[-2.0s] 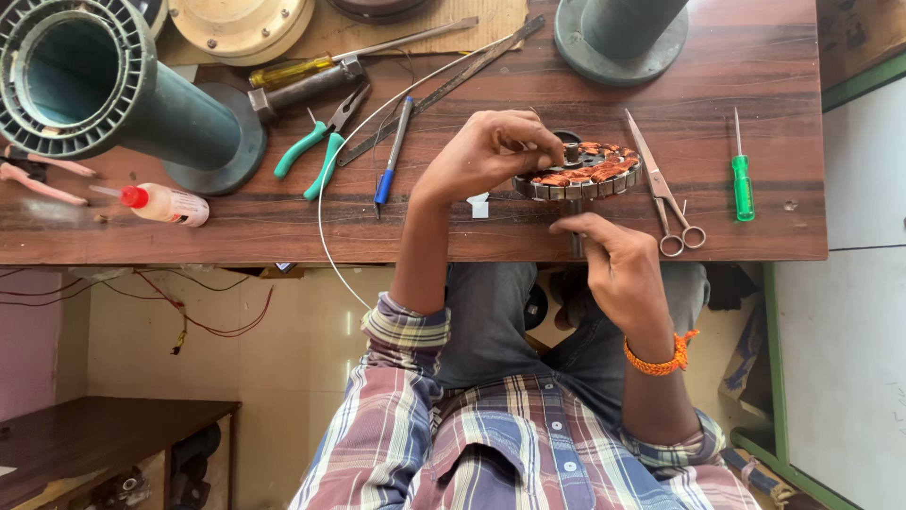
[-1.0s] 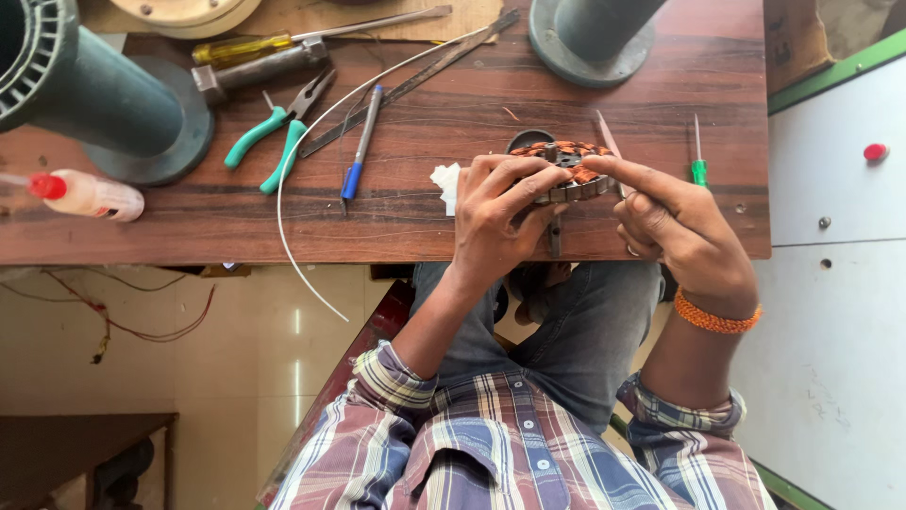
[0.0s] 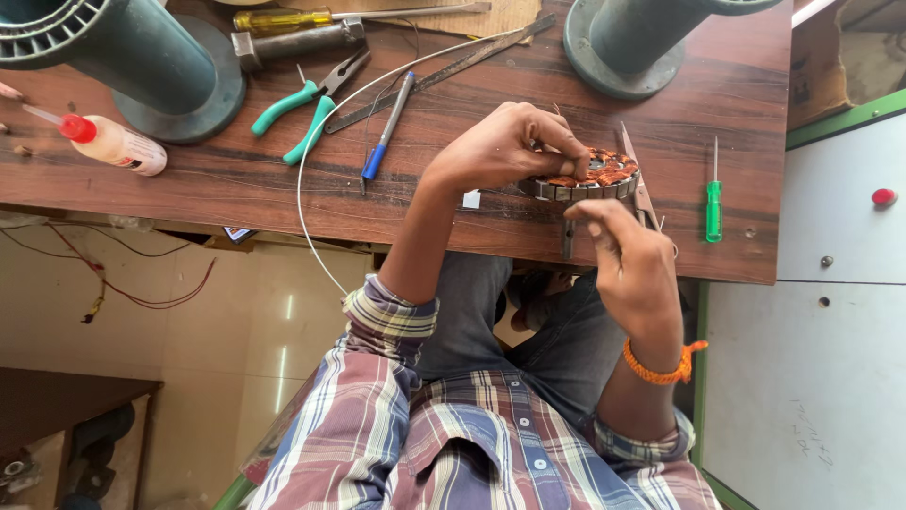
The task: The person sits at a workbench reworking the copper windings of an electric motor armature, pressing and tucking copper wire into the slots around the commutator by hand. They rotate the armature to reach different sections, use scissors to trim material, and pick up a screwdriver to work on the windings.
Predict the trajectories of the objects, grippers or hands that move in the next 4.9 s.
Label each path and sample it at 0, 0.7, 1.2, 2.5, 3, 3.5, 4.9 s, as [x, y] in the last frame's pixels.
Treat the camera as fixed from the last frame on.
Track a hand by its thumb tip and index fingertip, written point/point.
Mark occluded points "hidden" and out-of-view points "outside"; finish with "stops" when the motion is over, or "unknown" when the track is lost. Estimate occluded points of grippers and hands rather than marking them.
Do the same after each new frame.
left hand: [567, 172]/[584, 161] [554, 167]/[588, 168] [592, 207]/[600, 169] [561, 173]/[577, 158] [565, 172]/[584, 163] [601, 224]/[585, 170] [582, 179]/[595, 163]
right hand: [598, 226]/[582, 209] [596, 229]/[571, 212] [673, 244]/[642, 225] [604, 222]/[607, 192] [574, 233]/[567, 227] [632, 269]/[612, 264] [599, 209]/[588, 206]

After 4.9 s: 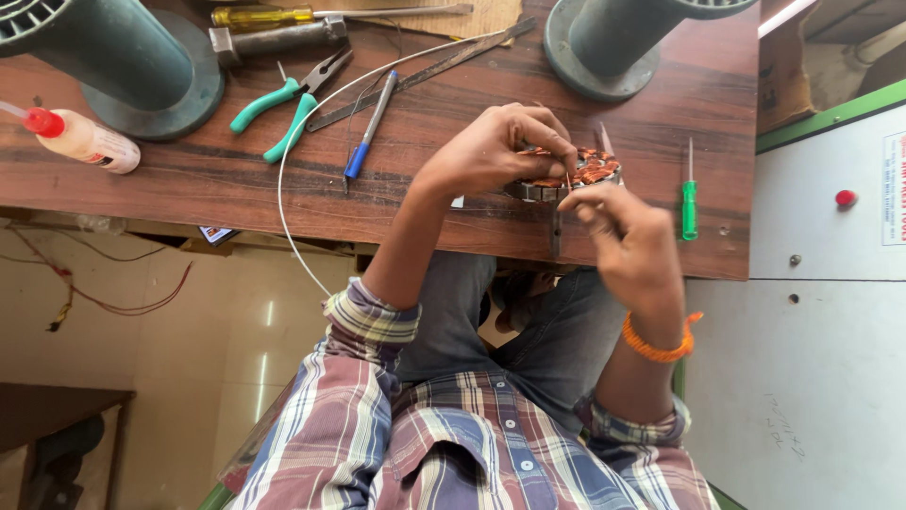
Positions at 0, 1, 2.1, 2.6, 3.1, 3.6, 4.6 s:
left hand: [563, 177]/[577, 161] [587, 217]/[581, 169] [586, 163]/[593, 139] [557, 174]/[570, 162] [580, 205]/[571, 170] [578, 206]/[576, 170] [554, 175]/[572, 156]
right hand: [581, 206]/[570, 203] [595, 236]/[581, 236] [609, 171]/[590, 135] [560, 234]/[547, 230] [620, 242]/[591, 244] [632, 212]/[613, 179] [580, 232]/[559, 208]

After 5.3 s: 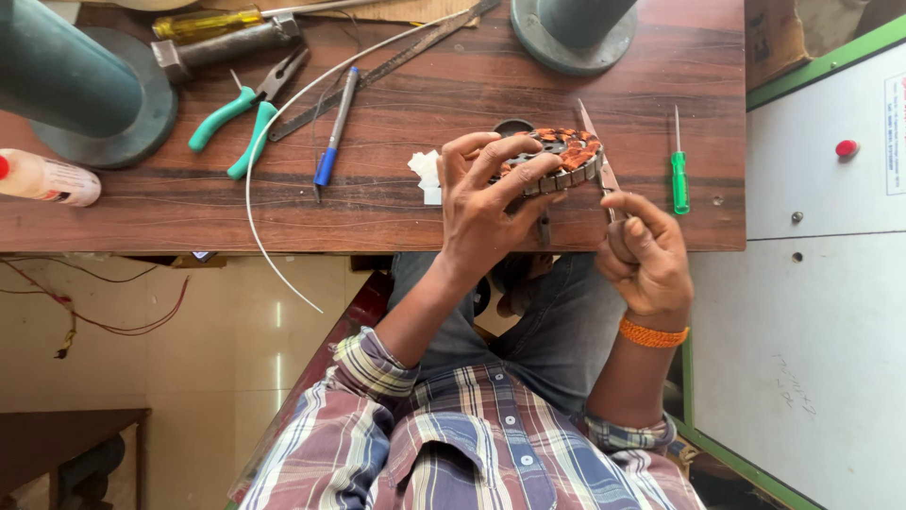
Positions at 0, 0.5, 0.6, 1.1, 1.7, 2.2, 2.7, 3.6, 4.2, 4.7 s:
left hand: [561, 192]/[556, 156] [566, 199]/[547, 155] [566, 172]/[544, 148] [526, 168]/[540, 152] [544, 170]/[545, 146] [557, 195]/[556, 156] [549, 162]/[537, 126] [537, 175]/[549, 153] [558, 195]/[558, 157] [538, 193]/[540, 151]
right hand: [643, 222]/[608, 202] [589, 167]/[565, 125] [594, 148]/[564, 118] [548, 221]/[526, 209] [558, 239]/[537, 231] [623, 216]/[597, 190] [580, 157]/[551, 135] [541, 226]/[527, 227] [617, 222]/[600, 193] [587, 195]/[554, 154]

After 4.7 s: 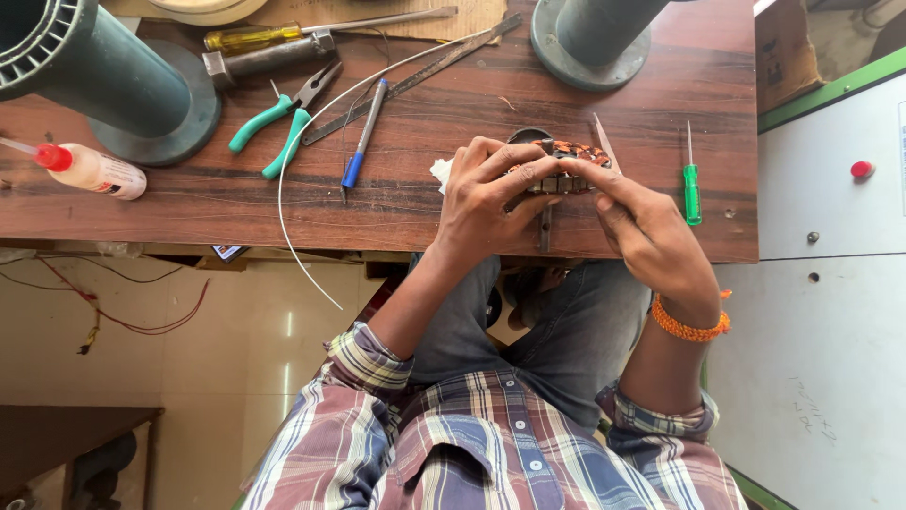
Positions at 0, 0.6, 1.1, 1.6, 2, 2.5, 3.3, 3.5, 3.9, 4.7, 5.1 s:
left hand: [554, 196]/[557, 156] [558, 165]/[571, 162] [558, 167]/[574, 154] [543, 171]/[559, 157] [548, 161]/[553, 142] [566, 199]/[562, 162] [574, 167]/[581, 149] [543, 170]/[559, 153] [536, 171]/[554, 155] [571, 202]/[561, 164] [565, 199]/[560, 161]
right hand: [601, 199]/[571, 159] [607, 162]/[579, 138] [593, 179]/[572, 179] [550, 216]/[530, 197] [563, 232]/[543, 225] [670, 206]/[629, 184] [605, 165]/[574, 153] [567, 212]/[541, 197] [545, 219]/[521, 204] [620, 231]/[593, 228] [613, 182]/[582, 167]

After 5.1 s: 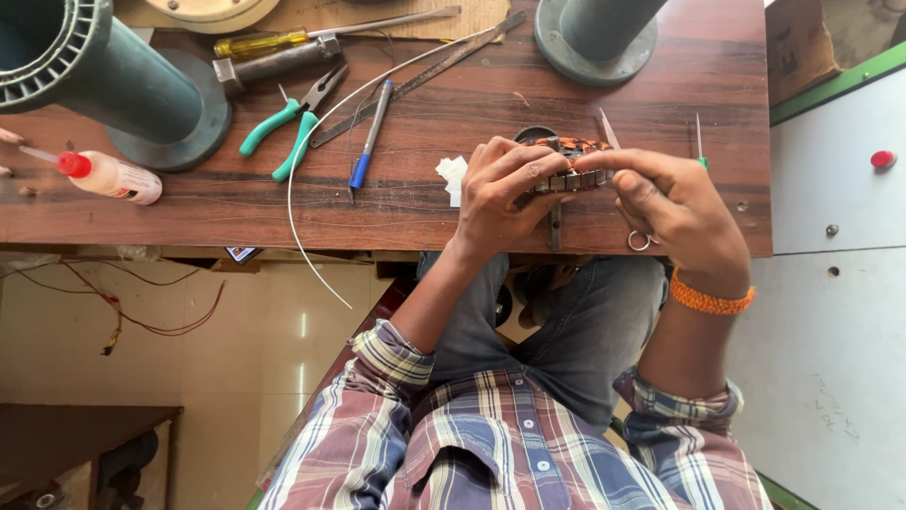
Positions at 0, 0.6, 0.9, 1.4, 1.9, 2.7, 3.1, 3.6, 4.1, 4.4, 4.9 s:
left hand: [570, 195]/[564, 157] [564, 173]/[577, 155] [547, 170]/[563, 153] [548, 213]/[548, 160] [568, 194]/[555, 164] [586, 193]/[563, 157] [584, 206]/[569, 160] [568, 198]/[565, 166] [566, 197]/[561, 164] [570, 165]/[557, 120] [546, 169]/[557, 159]
right hand: [618, 176]/[587, 163] [597, 167]/[578, 176] [549, 216]/[536, 222] [561, 238]/[541, 243] [637, 203]/[615, 180] [644, 261]/[620, 222] [618, 281]/[590, 266] [684, 221]/[662, 174] [623, 168]/[594, 119] [611, 165]/[575, 125] [580, 215]/[553, 200]

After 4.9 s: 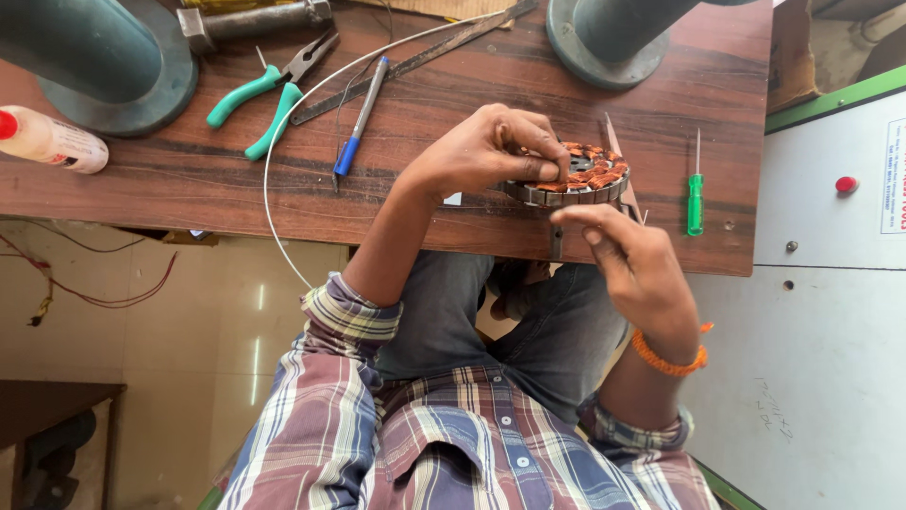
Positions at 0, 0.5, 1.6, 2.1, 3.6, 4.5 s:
left hand: [556, 178]/[567, 168] [576, 178]/[578, 159] [589, 179]/[578, 145] [559, 181]/[572, 167] [598, 177]/[597, 147] [589, 226]/[585, 189]
right hand: [586, 230]/[560, 212] [569, 269]/[547, 267] [616, 172]/[580, 147] [572, 236]/[547, 230] [616, 160]/[588, 148] [596, 242]/[576, 248]

